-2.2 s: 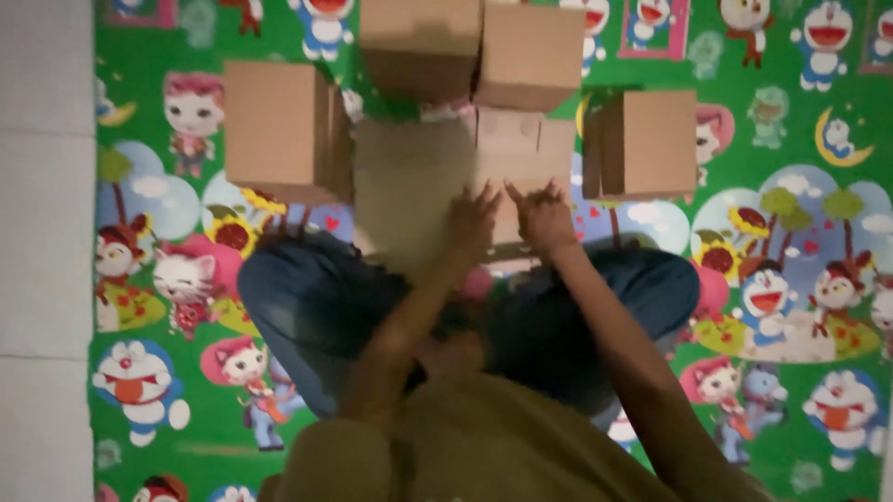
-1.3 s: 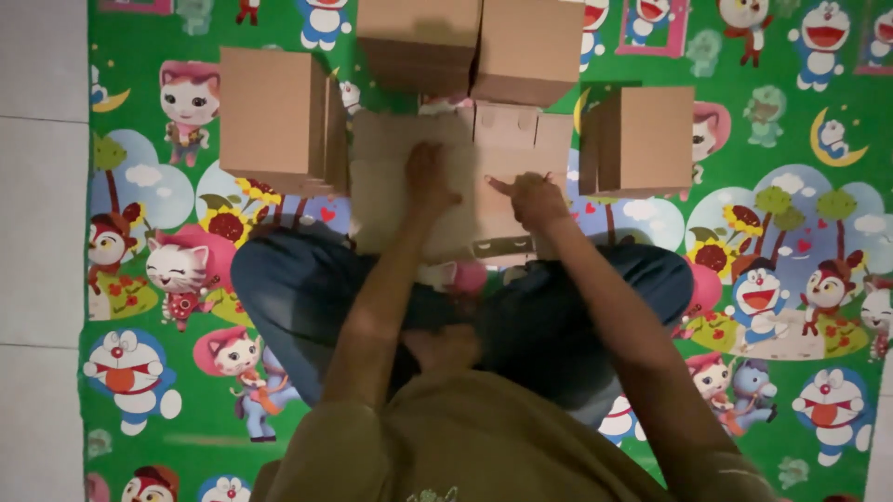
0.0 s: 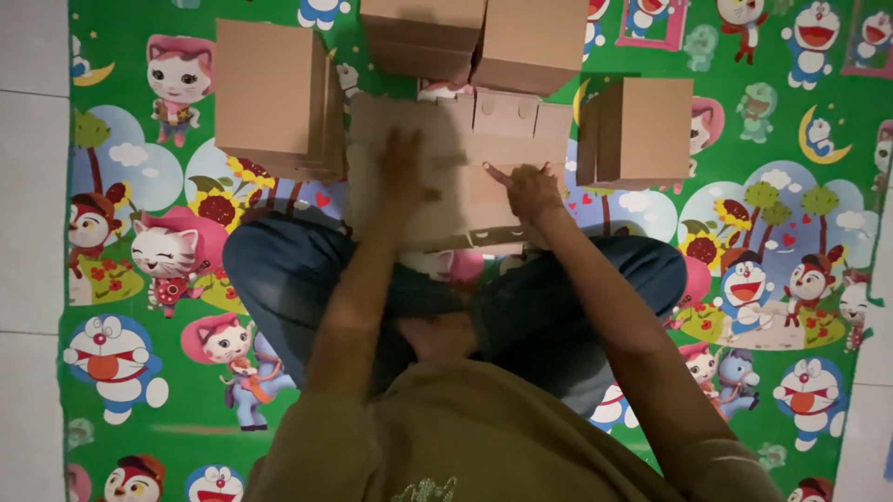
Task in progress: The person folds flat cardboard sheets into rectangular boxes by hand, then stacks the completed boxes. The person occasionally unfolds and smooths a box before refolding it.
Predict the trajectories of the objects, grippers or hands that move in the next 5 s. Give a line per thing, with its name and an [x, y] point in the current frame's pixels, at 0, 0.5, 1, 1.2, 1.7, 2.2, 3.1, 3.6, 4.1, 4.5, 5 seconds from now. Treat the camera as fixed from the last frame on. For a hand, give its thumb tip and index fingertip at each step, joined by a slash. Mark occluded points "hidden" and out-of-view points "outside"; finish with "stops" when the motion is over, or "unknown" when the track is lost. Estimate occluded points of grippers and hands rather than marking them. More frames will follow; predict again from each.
brown die-cut cardboard box blank: [458, 185] [458, 187] [459, 186] [459, 186] [460, 186] [457, 187] [470, 191] [471, 189] [486, 179] [445, 219] [425, 242]
left hand: [436, 200]/[423, 139] [412, 195]/[409, 156] [437, 216]/[419, 171] [422, 186]/[409, 163] [390, 169]/[377, 157] [396, 182]/[389, 173] [477, 188]/[461, 164] [569, 228]/[571, 226] [534, 197]/[544, 181] [514, 271]/[501, 263] [503, 282]/[483, 271]
right hand: [519, 195]/[485, 166] [518, 195]/[486, 164] [516, 194]/[487, 162] [518, 194]/[487, 161] [518, 198]/[489, 162] [515, 200]/[486, 160] [544, 233]/[584, 240] [535, 242]/[558, 237] [532, 250]/[548, 242] [524, 248]/[525, 250] [508, 265]/[511, 265]

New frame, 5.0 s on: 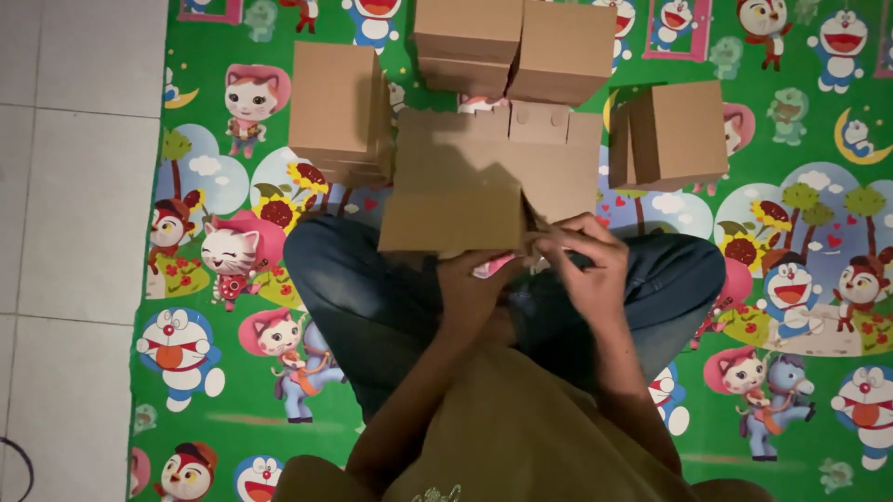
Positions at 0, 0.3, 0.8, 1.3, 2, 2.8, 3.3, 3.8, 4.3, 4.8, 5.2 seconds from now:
brown die-cut cardboard box blank: [458, 223] [464, 218] [464, 214] [469, 209] [541, 205] [512, 206] [502, 193] [512, 207] [496, 198] stops
left hand: [531, 262]/[512, 252] [526, 261]/[519, 253] [534, 264]/[515, 257] [522, 256]/[513, 245] [555, 279]/[572, 271] [459, 253]/[468, 246] [531, 301]/[522, 290] [519, 310]/[511, 307] [504, 288]/[497, 288] [504, 272]/[506, 269] [496, 276]/[498, 279]
right hand: [535, 242]/[539, 242] [538, 247]/[539, 246] [533, 252]/[535, 250] [527, 258]/[534, 259] [653, 220]/[645, 206] [542, 268]/[575, 235] [515, 264]/[544, 264] [502, 281]/[519, 282] [547, 267]/[544, 264] [516, 261]/[516, 257] [520, 272]/[518, 266]

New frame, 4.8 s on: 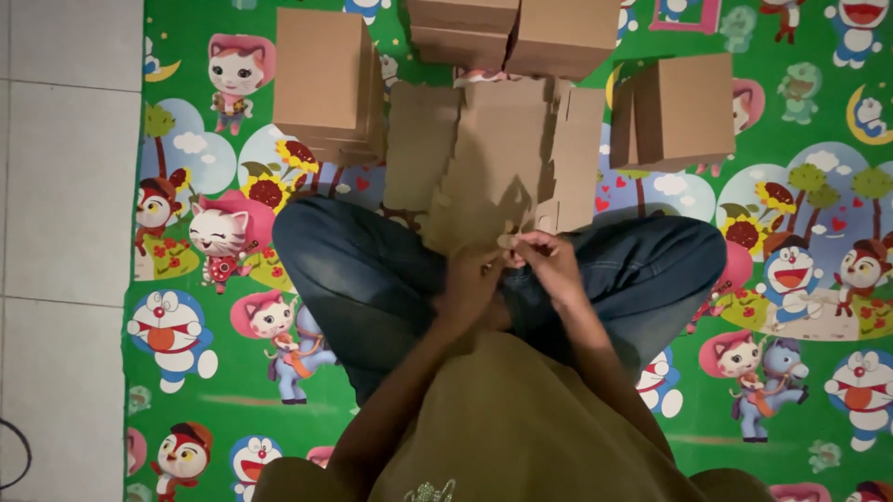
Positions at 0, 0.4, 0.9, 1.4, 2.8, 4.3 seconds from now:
left hand: [502, 256]/[504, 252] [493, 260]/[496, 263] [510, 266]/[501, 257] [509, 280]/[496, 258] [500, 253]/[501, 242] [514, 220]/[502, 216]
right hand: [514, 244]/[515, 239] [518, 255]/[517, 249] [518, 258]/[519, 252] [512, 269]/[516, 266] [495, 248]/[505, 245] [509, 231]/[518, 227]

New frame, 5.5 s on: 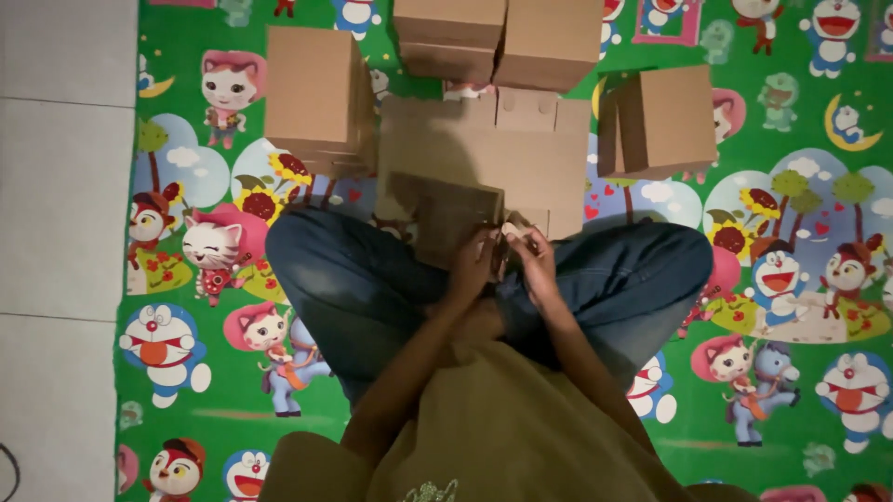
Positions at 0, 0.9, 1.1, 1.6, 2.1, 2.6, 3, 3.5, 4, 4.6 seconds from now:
brown die-cut cardboard box blank: [453, 219] [464, 227] [463, 221] [486, 192] [475, 176] [466, 179] [462, 180] [459, 190] [458, 179] [449, 180]
left hand: [495, 237]/[497, 234] [492, 228]/[491, 234] [501, 224]/[497, 222] [491, 236]/[486, 213] [377, 208]/[377, 195] [410, 229]/[412, 227] [431, 238]/[442, 224] [442, 236]/[446, 234] [450, 243]/[453, 237] [448, 245]/[450, 249]
right hand: [509, 234]/[514, 235] [512, 237]/[514, 232] [500, 230]/[510, 234] [510, 225]/[508, 238] [523, 214]/[522, 215] [512, 184]/[517, 183] [507, 168]/[514, 153] [471, 248]/[470, 257] [485, 247]/[476, 252] [474, 239]/[476, 241]

